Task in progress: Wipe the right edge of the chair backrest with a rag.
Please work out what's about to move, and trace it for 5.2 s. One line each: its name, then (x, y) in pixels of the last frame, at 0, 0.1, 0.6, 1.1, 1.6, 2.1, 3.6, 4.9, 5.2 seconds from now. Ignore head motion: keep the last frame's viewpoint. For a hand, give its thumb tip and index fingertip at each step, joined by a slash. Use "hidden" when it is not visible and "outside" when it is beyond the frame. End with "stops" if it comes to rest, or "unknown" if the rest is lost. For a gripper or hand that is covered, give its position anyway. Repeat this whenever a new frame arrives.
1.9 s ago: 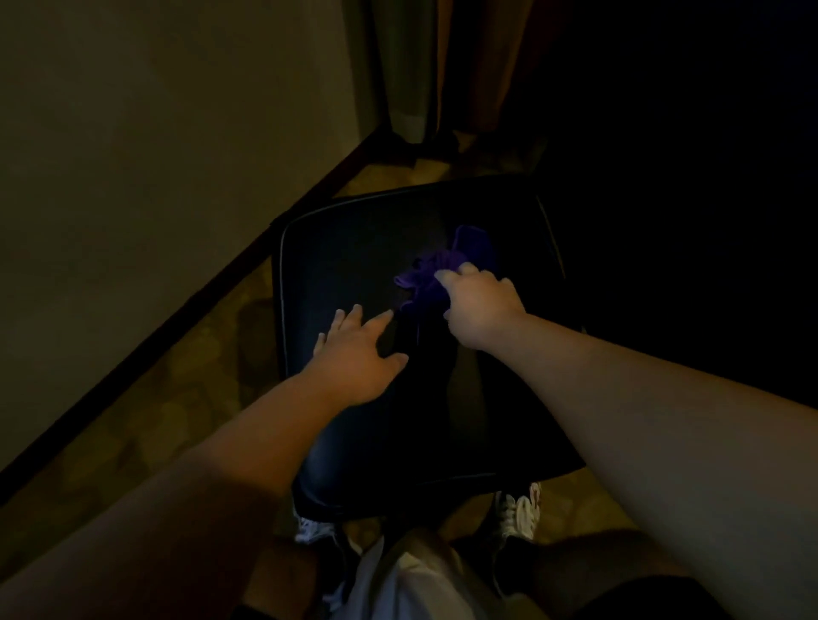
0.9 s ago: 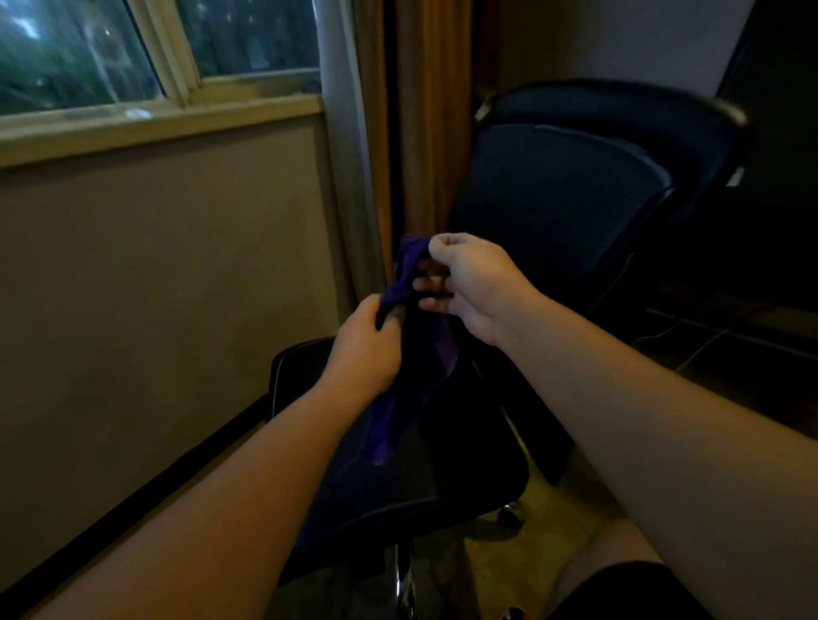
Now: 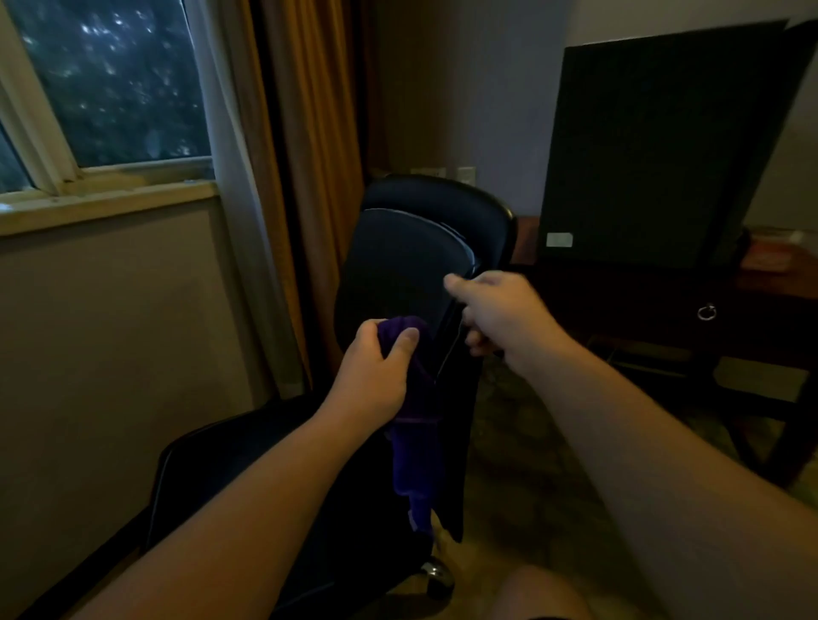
purple rag: (413, 409) (419, 396) (442, 406) (412, 499) (396, 511) (399, 498) (380, 523) (396, 383) (374, 478)
black leather office chair: (364, 428) (364, 428) (374, 412) (353, 436) (342, 438) (342, 436) (330, 447) (327, 446) (349, 429)
left hand: (410, 325)/(404, 322) (418, 323)/(406, 314) (456, 322)/(449, 305) (429, 367)/(423, 345) (416, 374)/(410, 337) (416, 372)/(409, 335) (411, 381)/(402, 349) (412, 389)/(408, 349) (385, 485)/(391, 448)
right hand: (450, 275)/(453, 297) (483, 249)/(492, 279) (472, 275)/(486, 302) (447, 309)/(470, 343) (434, 296)/(458, 357) (437, 299)/(461, 362) (408, 341)/(452, 404) (418, 346)/(450, 418) (415, 349)/(447, 421)

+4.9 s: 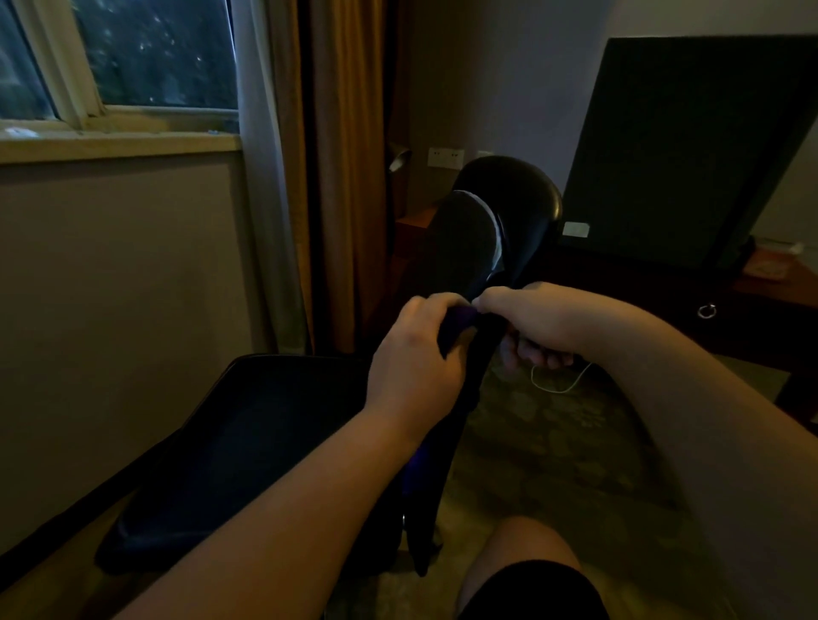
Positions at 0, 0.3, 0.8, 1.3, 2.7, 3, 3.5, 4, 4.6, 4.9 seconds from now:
purple rag: (454, 326) (415, 417) (435, 442) (449, 326) (424, 433) (447, 354) (407, 452) (375, 418) (405, 365) (363, 445)
black leather office chair: (364, 390) (385, 376) (371, 385) (369, 390) (378, 401) (372, 403) (377, 406) (373, 391) (363, 399) (373, 404)
left hand: (469, 333)/(468, 297) (425, 424)/(432, 392) (460, 342)/(459, 304) (462, 333)/(459, 295) (439, 428)/(428, 413) (466, 357)/(452, 326) (422, 452)/(416, 434) (388, 428)/(386, 403) (414, 379)/(415, 343) (380, 454)/(374, 435)
right hand: (473, 297)/(501, 362) (471, 299)/(500, 364) (474, 298)/(497, 365) (471, 298)/(494, 366) (472, 301)/(490, 367) (465, 299)/(484, 371) (449, 317)/(482, 386) (423, 358)/(460, 430) (432, 361)/(457, 426) (432, 360)/(462, 427)

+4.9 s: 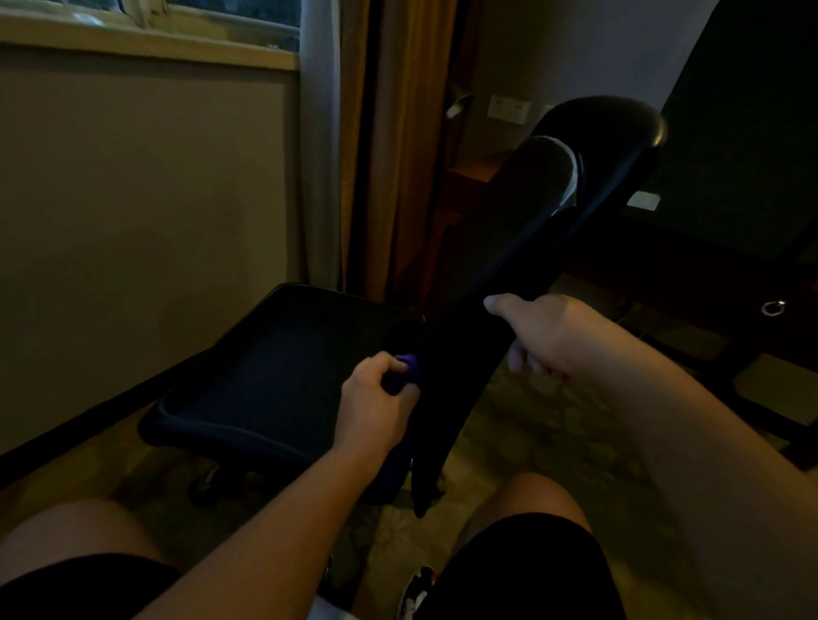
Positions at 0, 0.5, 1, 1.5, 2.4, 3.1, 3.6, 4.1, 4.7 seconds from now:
purple rag: (403, 372) (468, 344) (407, 417) (456, 309) (443, 372) (439, 365) (464, 355) (456, 320) (475, 284)
black leather office chair: (422, 330) (410, 333) (418, 338) (400, 339) (416, 334) (413, 334) (408, 317) (425, 302) (420, 314)
left hand: (417, 384)/(414, 364) (486, 350)/(478, 312) (419, 430)/(409, 412) (483, 330)/(455, 280) (465, 381)/(447, 350) (465, 383)/(459, 347) (538, 209)/(529, 187) (485, 348)/(493, 320) (477, 308)/(482, 274)
right hand: (490, 296)/(512, 366) (486, 299)/(507, 363) (485, 302)/(506, 368) (495, 299)/(512, 355) (490, 304)/(506, 368) (490, 303)/(505, 369) (573, 191)/(513, 250) (588, 197)/(518, 305) (575, 211)/(526, 327)

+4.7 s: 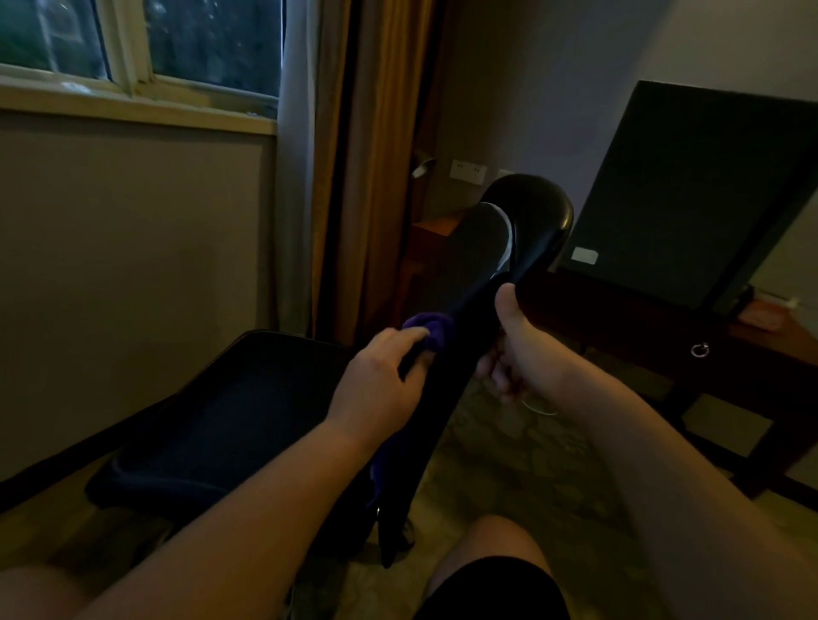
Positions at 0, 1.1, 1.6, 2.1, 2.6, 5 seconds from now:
purple rag: (427, 336) (419, 432) (376, 420) (400, 376) (363, 453) hidden
black leather office chair: (377, 364) (360, 366) (376, 375) (375, 372) (381, 383) (380, 394)
left hand: (428, 358)/(433, 327) (456, 340)/(455, 316) (395, 429)/(392, 413) (418, 397)/(413, 372) (379, 477)/(374, 457) unknown
right hand: (500, 280)/(472, 374) (454, 300)/(469, 395) (449, 315)/(465, 394) (433, 348)/(451, 429) (433, 357)/(453, 431) (425, 362)/(448, 437)

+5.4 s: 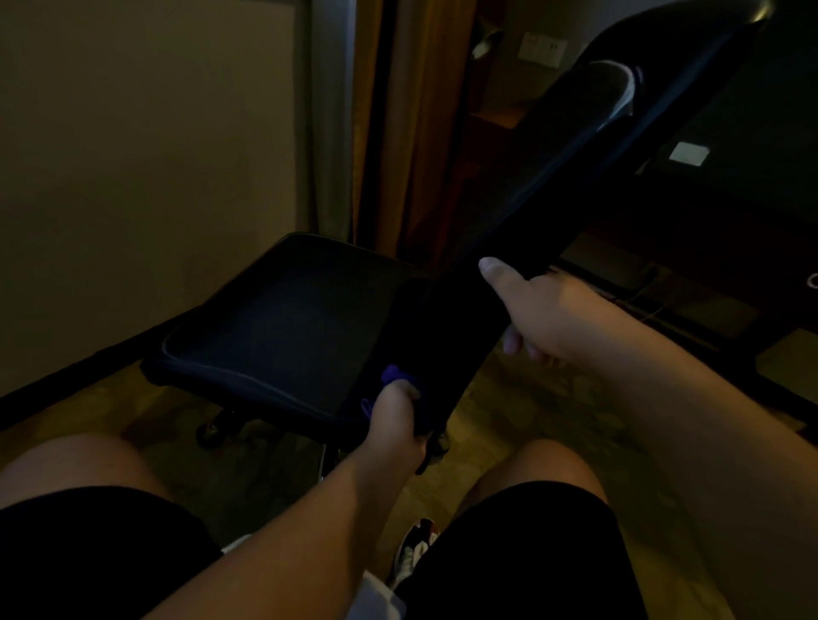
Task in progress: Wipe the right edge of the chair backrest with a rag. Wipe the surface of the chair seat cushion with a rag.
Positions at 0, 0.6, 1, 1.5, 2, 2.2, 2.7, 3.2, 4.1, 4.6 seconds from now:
purple rag: (394, 382) (406, 357) (406, 394) (413, 307) (617, 133) (632, 121) (710, 96) (468, 274) (407, 325) (411, 340)
black leather office chair: (428, 294) (434, 290) (432, 293) (438, 270) (422, 277) (418, 270) (423, 273) (430, 294) stops
left hand: (423, 398)/(418, 390) (443, 381)/(438, 353) (425, 419)/(428, 418) (488, 300)/(469, 278) (650, 158)/(635, 117) (645, 156)/(641, 118) (711, 130)/(730, 99) (500, 240)/(505, 235) (398, 336)/(402, 318) (374, 357)/(374, 328)
right hand: (487, 256)/(506, 351) (487, 260)/(505, 351) (502, 259)/(518, 341) (516, 248)/(526, 328) (606, 220)/(599, 223) (598, 224)/(600, 204) (588, 248)/(580, 231) (559, 292)/(573, 260) (412, 344)/(411, 320) (385, 354)/(421, 338)

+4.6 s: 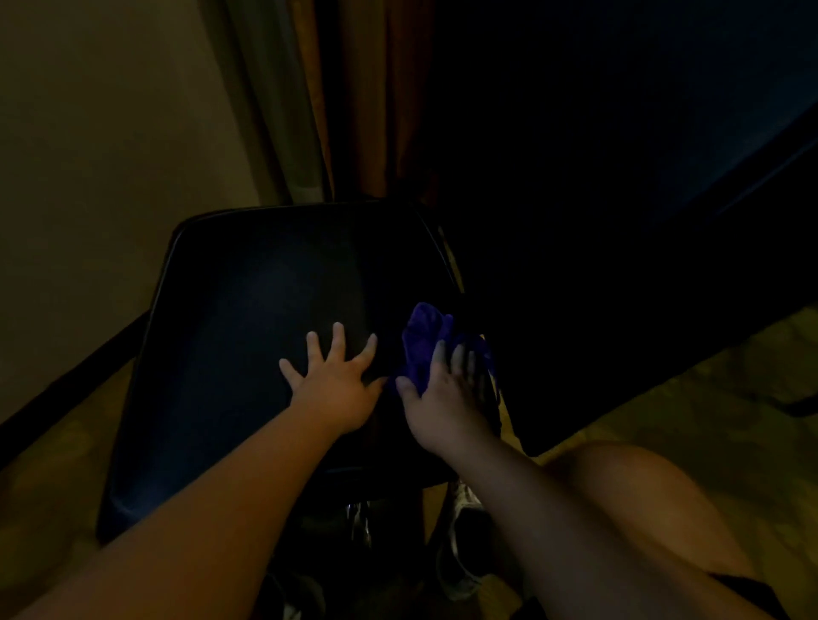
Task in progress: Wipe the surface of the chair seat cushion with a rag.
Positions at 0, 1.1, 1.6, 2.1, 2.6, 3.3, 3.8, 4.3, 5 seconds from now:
purple rag: (435, 343) (450, 321) (394, 252) (440, 318) (408, 293) (458, 364) (419, 308) (469, 361) (468, 339)
left hand: (386, 377)/(378, 331) (402, 372)/(384, 326) (404, 370)/(385, 326) (410, 364)/(385, 320) (402, 370)/(384, 326) (408, 365)/(384, 322) (407, 362)/(386, 321) (412, 359)/(386, 319) (421, 347)/(387, 308)
right hand: (401, 373)/(447, 334) (436, 349)/(461, 319) (394, 252)/(416, 233) (444, 335)/(463, 304) (406, 293)/(432, 267) (457, 386)/(480, 357) (421, 309)/(441, 280) (476, 373)/(491, 351) (478, 348)/(480, 325)

